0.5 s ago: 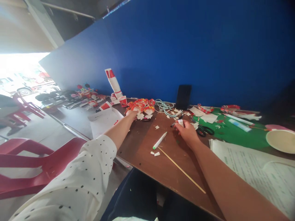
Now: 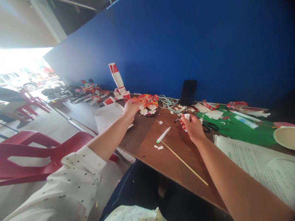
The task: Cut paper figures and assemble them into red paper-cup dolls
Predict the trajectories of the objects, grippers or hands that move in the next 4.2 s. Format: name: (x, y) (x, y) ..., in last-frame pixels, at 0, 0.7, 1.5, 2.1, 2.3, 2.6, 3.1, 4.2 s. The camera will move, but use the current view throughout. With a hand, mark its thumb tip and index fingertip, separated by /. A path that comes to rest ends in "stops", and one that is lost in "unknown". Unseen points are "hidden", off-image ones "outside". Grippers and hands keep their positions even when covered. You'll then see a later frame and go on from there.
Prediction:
white glue tube: (186, 117) (190, 120) (192, 121) (191, 121) (190, 121) (189, 122) (189, 117) (188, 116)
left hand: (141, 104)/(140, 102) (171, 111)/(173, 109) (169, 113)/(172, 111) (165, 113)/(166, 106) (165, 108)/(166, 101) (166, 108)/(167, 108) (178, 116)/(179, 112) (179, 121)/(182, 116)
right hand: (182, 118)/(181, 116) (199, 109)/(187, 115) (200, 110)/(190, 116) (197, 110)/(188, 116) (196, 109)/(187, 116) (196, 109)/(186, 116) (199, 109)/(190, 114) (195, 109)/(190, 113)

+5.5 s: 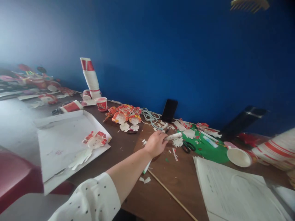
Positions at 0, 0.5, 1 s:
left hand: (167, 139)/(168, 135) (165, 138)/(167, 134) (170, 144)/(171, 142)

